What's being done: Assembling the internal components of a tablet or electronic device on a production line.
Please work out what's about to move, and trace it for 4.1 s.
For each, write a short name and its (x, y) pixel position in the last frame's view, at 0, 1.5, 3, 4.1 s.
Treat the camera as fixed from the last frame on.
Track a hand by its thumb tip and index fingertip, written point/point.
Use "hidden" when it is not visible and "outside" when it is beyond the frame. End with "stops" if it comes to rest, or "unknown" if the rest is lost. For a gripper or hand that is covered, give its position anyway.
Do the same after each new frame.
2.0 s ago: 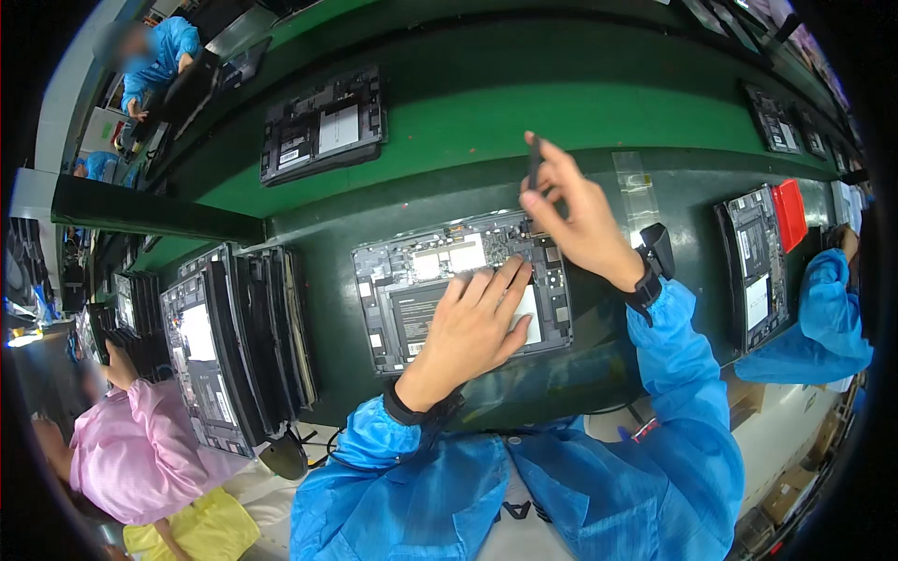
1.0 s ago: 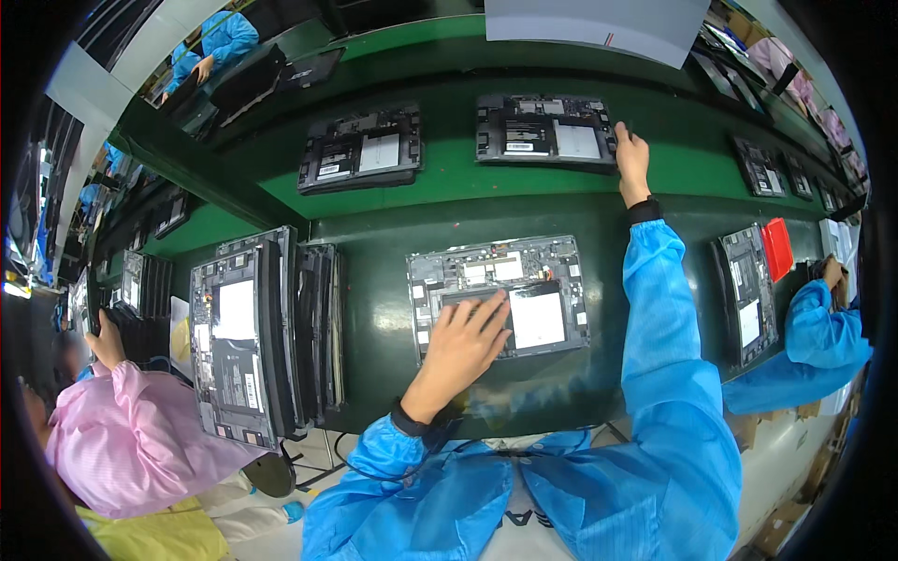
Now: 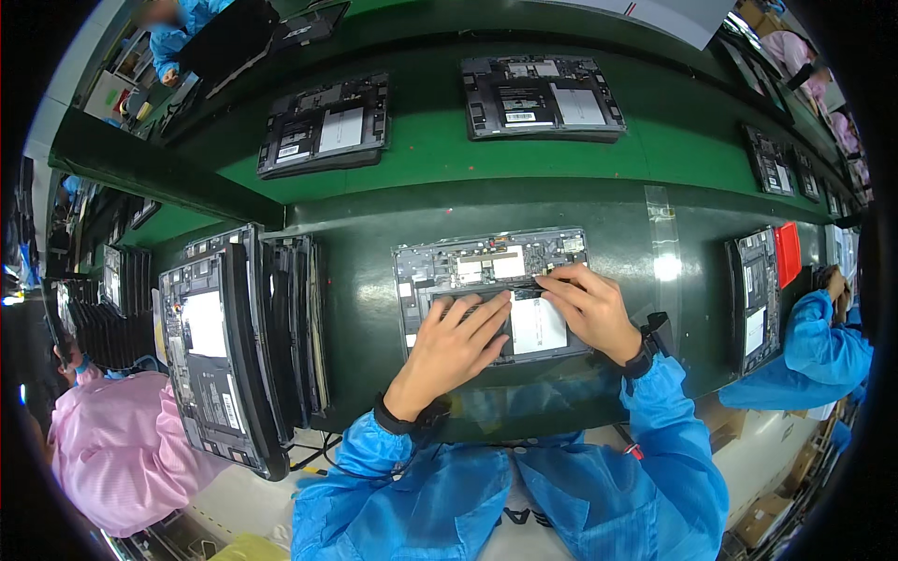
black tweezers: (533, 285) (532, 283) (528, 248) (511, 447)
left hand: (498, 338)/(506, 308) (499, 340)/(508, 307) (503, 331)/(509, 301) (477, 441)/(483, 433)
right hand: (548, 298)/(541, 280) (545, 295)/(539, 279) (516, 274)/(531, 245) (494, 457)/(498, 437)

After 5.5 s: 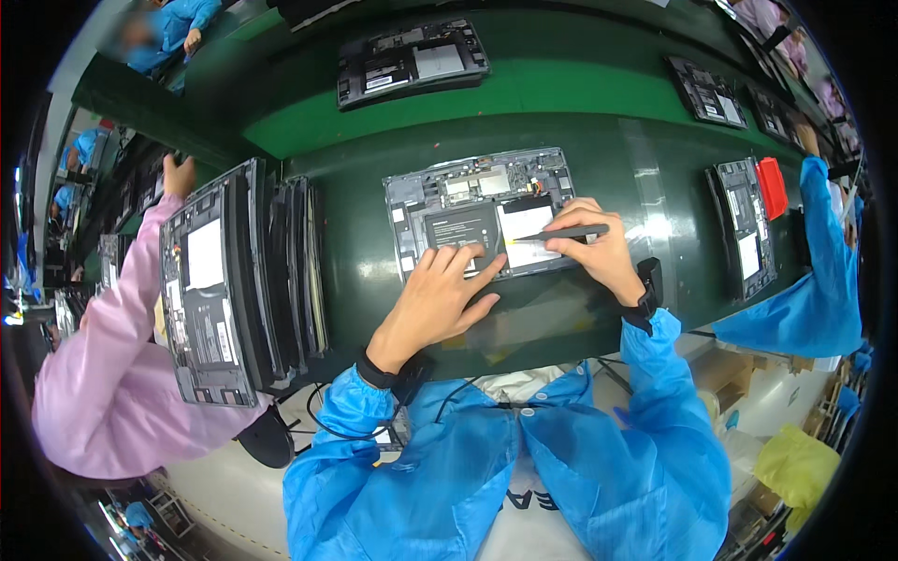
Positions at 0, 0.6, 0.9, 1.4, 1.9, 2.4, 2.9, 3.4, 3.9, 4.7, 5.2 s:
black tweezers: (564, 233) (574, 231) (514, 319) (484, 331) (605, 298) (577, 133) (538, 136) (593, 143) (619, 174) (659, 171) (678, 178)
open tablet chassis: (481, 215) (481, 215) (481, 215) (481, 215) (481, 215) (481, 215) (481, 215) (483, 222) (464, 139) (432, 63) (432, 63)
open tablet chassis: (706, 93) (706, 93) (706, 93) (706, 93) (706, 93) (706, 93) (706, 93) (706, 93) (706, 93) (690, 87) (676, 74)
small yellow tape piece: hidden hidden (455, 321) (485, 272) (516, 220) (544, 171) (526, 196) (532, 192) hidden hidden hidden
left hand: (490, 294)/(505, 257) (507, 313)/(513, 277) (478, 379)/(470, 338) (470, 383)/(465, 341) (445, 371)/(452, 336) (528, 220)/(522, 172) (526, 244)/(537, 206) (454, 226)/(423, 177) (387, 141)/(377, 127) (618, 58)/(610, 48) (639, 48)/(626, 45)
right hand: (548, 245)/(551, 229) (548, 247)/(551, 238) (493, 325)/(499, 316) (464, 333)/(465, 319) (573, 303)/(584, 290) (575, 140)/(596, 98) (533, 163)/(545, 100) (587, 152)/(585, 140) (608, 167)/(601, 162) (654, 166)/(644, 161) (673, 169)/(664, 162)

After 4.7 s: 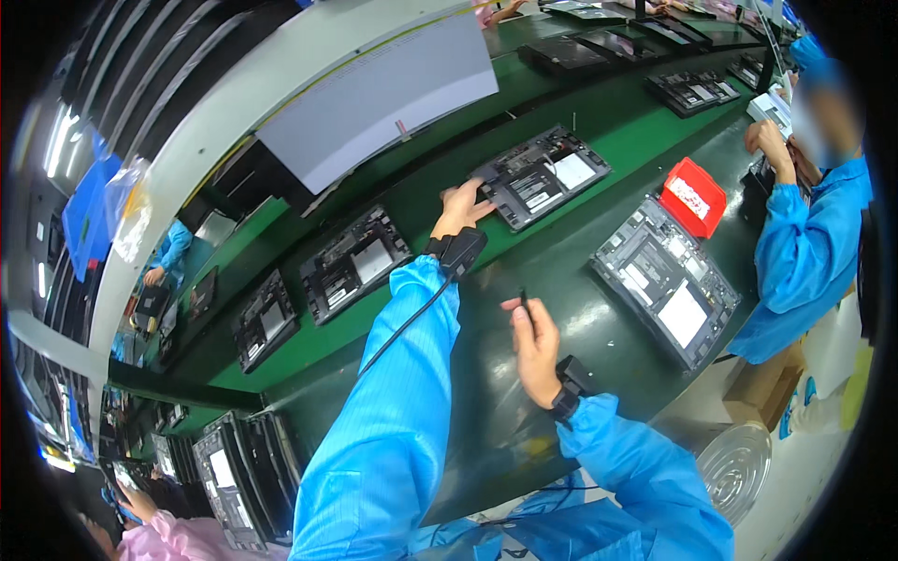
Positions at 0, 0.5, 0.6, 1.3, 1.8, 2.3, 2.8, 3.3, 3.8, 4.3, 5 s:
black tweezers: (526, 309) (546, 305) (552, 299) (492, 373) (424, 411) (415, 412) (413, 411) (414, 412) (425, 406) stops
open tablet chassis: (540, 175) (521, 172) (492, 184) (391, 429) stops
left hand: (479, 184)/(473, 175) (484, 165)/(479, 166) (451, 177)/(445, 174) (337, 445)/(309, 430) (420, 456)/(411, 435) (422, 459)/(409, 434) (422, 460)/(410, 435) (421, 460)/(408, 435) (420, 458)/(407, 433) stops
right hand: (515, 310)/(507, 309) (536, 301)/(523, 300) (542, 298)/(529, 297) (491, 373)/(488, 367) (437, 412)/(440, 404) (423, 415)/(418, 404) (423, 415)/(417, 404) (422, 415)/(418, 405) (417, 407)/(432, 397) stops

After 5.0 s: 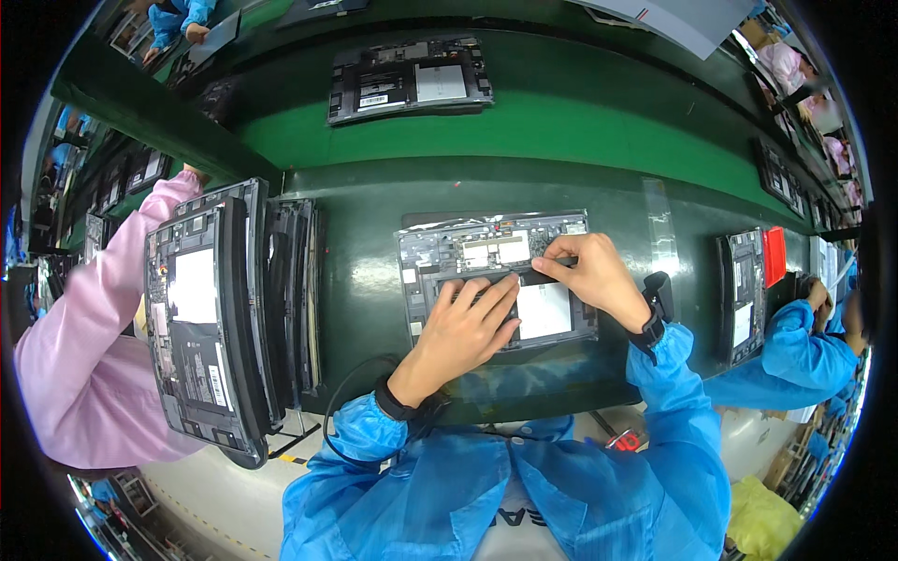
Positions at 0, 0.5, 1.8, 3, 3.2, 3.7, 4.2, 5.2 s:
black tweezers: (550, 264) (537, 233) (522, 317) (499, 371) (491, 375) (551, 379) (576, 324) (567, 376)
small yellow tape piece: hidden hidden hidden (452, 368) (449, 369) (497, 364) hidden hidden
left hand: (513, 322)/(512, 288) (514, 320)/(514, 285) (510, 344)/(519, 319) (474, 420)/(467, 383) (473, 419)/(466, 384) (465, 409)/(475, 381) (490, 356)/(515, 324) (485, 434)/(503, 405)
right hand: (537, 265)/(546, 262) (538, 254)/(552, 226) (542, 311)/(531, 279) (475, 371)/(482, 363) (466, 374)/(470, 365) (524, 380)/(539, 367) (554, 327)/(564, 311) (545, 376)/(548, 367)

